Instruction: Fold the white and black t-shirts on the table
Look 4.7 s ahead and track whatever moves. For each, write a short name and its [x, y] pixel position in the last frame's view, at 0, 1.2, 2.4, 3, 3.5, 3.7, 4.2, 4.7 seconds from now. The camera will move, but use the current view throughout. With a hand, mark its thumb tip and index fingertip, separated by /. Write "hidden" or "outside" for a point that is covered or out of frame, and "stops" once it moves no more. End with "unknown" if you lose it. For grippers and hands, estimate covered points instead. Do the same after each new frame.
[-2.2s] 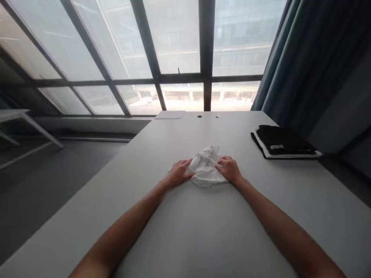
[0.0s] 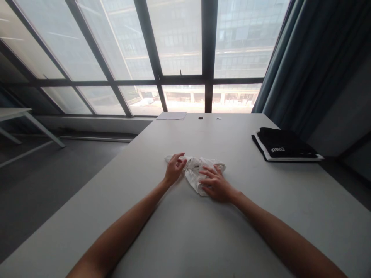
white t-shirt: [197, 171] [200, 170] [196, 185] [205, 176] [199, 186] [195, 182] [197, 177] [210, 172]
left hand: [186, 160]/[186, 155] [192, 166]/[192, 158] [176, 158]/[178, 156] [210, 186]/[212, 185] [198, 173]/[198, 162] [192, 164]/[191, 157] [197, 177]/[198, 159] [211, 200]/[213, 180]
right hand: [203, 189]/[198, 185] [205, 182]/[204, 185] [205, 179]/[201, 180] [219, 165]/[218, 168] [208, 177]/[205, 176] [206, 182]/[206, 176] [210, 182]/[205, 166] [235, 159]/[234, 158]

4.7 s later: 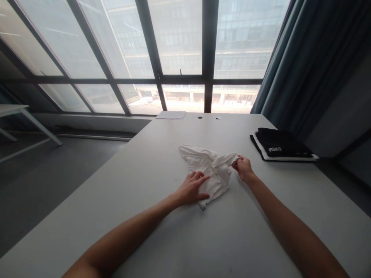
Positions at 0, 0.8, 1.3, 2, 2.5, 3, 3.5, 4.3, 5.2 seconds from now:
white t-shirt: [209, 170] [205, 165] [205, 160] [204, 158] [205, 160] [207, 166] [210, 164] [214, 150] [205, 172]
left hand: [209, 198]/[211, 178] [189, 170]/[191, 161] [181, 159]/[183, 152] [184, 151]/[187, 146] [193, 157]/[196, 155] [220, 194]/[230, 193] [192, 169]/[192, 166] [199, 157]/[202, 152] [164, 182]/[170, 182]
right hand: [233, 158]/[232, 157] [229, 171]/[223, 163] [235, 154]/[233, 155] [219, 151]/[217, 148] [228, 173]/[225, 174] [234, 198]/[228, 174] [233, 159]/[232, 161] [228, 150]/[228, 145] [227, 193]/[226, 195]

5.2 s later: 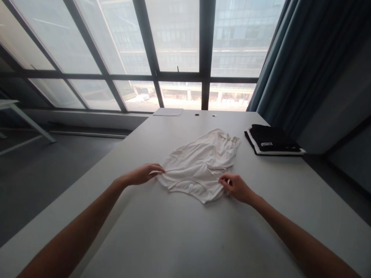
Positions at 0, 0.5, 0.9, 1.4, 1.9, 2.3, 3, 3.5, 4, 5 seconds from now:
white t-shirt: [200, 164] [204, 165] [196, 183] [194, 183] [193, 184] [191, 183] [195, 182] [192, 184] [191, 186] [191, 190]
left hand: [162, 173]/[167, 174] [190, 163]/[193, 156] [180, 172]/[180, 167] [185, 153]/[184, 147] [183, 169]/[186, 162] [166, 193]/[165, 181] [163, 194]/[162, 185] [153, 186]/[157, 183] [134, 189]/[135, 192] [171, 152]/[173, 150]
right hand: [221, 182]/[219, 185] [228, 175]/[230, 163] [232, 185]/[231, 177] [222, 171]/[223, 162] [220, 188]/[221, 183] [244, 180]/[243, 180] [263, 180]/[264, 174] [252, 191]/[247, 187] [246, 194]/[244, 191] [227, 154]/[225, 153]

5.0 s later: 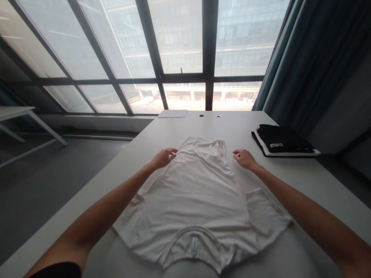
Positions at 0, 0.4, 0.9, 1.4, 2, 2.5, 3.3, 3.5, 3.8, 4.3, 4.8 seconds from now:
white t-shirt: [198, 193] [200, 187] [202, 182] [201, 180] [202, 177] [204, 182] [201, 175] stops
left hand: [177, 155]/[179, 152] [188, 138]/[189, 134] [190, 132]/[188, 132] [188, 123]/[185, 125] [190, 125]/[190, 125] [186, 140]/[186, 138] [176, 115]/[177, 118] [178, 126]/[175, 127] [176, 121]/[174, 124] [178, 129]/[177, 126] [187, 137]/[185, 134]
right hand: [235, 156]/[232, 155] [221, 144]/[222, 144] [227, 133]/[227, 134] [222, 136]/[223, 136] [232, 122]/[233, 122] [237, 124]/[239, 126] [235, 118]/[236, 120] [232, 124]/[233, 126] [231, 124]/[231, 126] [227, 129]/[226, 129] [218, 137]/[222, 134]

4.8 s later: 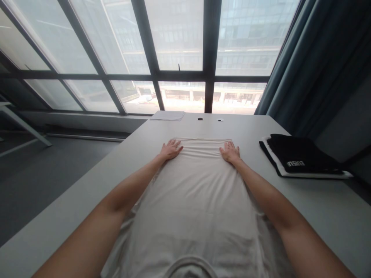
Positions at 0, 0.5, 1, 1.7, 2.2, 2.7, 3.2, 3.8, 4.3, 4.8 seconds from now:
white t-shirt: [199, 197] [199, 194] [200, 205] [206, 214] [206, 222] [203, 224] [204, 227] [203, 209] [202, 203] [200, 206]
left hand: [183, 147]/[180, 141] [182, 141]/[180, 136] [163, 215]/[168, 196] [174, 262]/[183, 230] outside [189, 242]/[196, 214] [196, 181]/[201, 174] [187, 146]/[192, 144] [186, 139]/[191, 137] [180, 140]/[184, 138]
right hand: [220, 147]/[224, 143] [220, 146]/[224, 140] [254, 217]/[251, 195] [255, 260]/[248, 229] outside/[222, 270] [227, 245]/[221, 217] [216, 181]/[209, 176] [215, 146]/[206, 144] [218, 136]/[208, 138] [215, 141]/[214, 138]

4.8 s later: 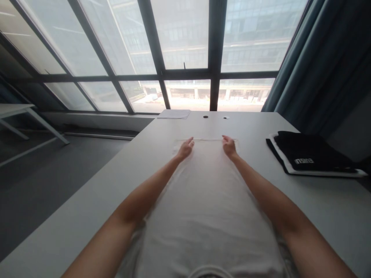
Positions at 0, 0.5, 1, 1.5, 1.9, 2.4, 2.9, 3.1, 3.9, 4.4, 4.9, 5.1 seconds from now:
white t-shirt: [206, 201] [210, 207] [212, 212] [209, 210] [208, 214] [209, 207] [210, 211] [210, 212] [207, 201] stops
left hand: [186, 138]/[190, 136] [196, 174]/[193, 163] [195, 201]/[196, 184] [177, 200]/[177, 185] [162, 193]/[163, 180] [148, 238]/[148, 212] [158, 260]/[164, 226] [189, 252]/[196, 221] [221, 245]/[230, 225] [221, 246]/[230, 226] unknown
right hand: [220, 138]/[220, 136] [232, 167]/[229, 160] [237, 212]/[234, 192] [243, 214]/[241, 197] [246, 215]/[243, 197] unknown

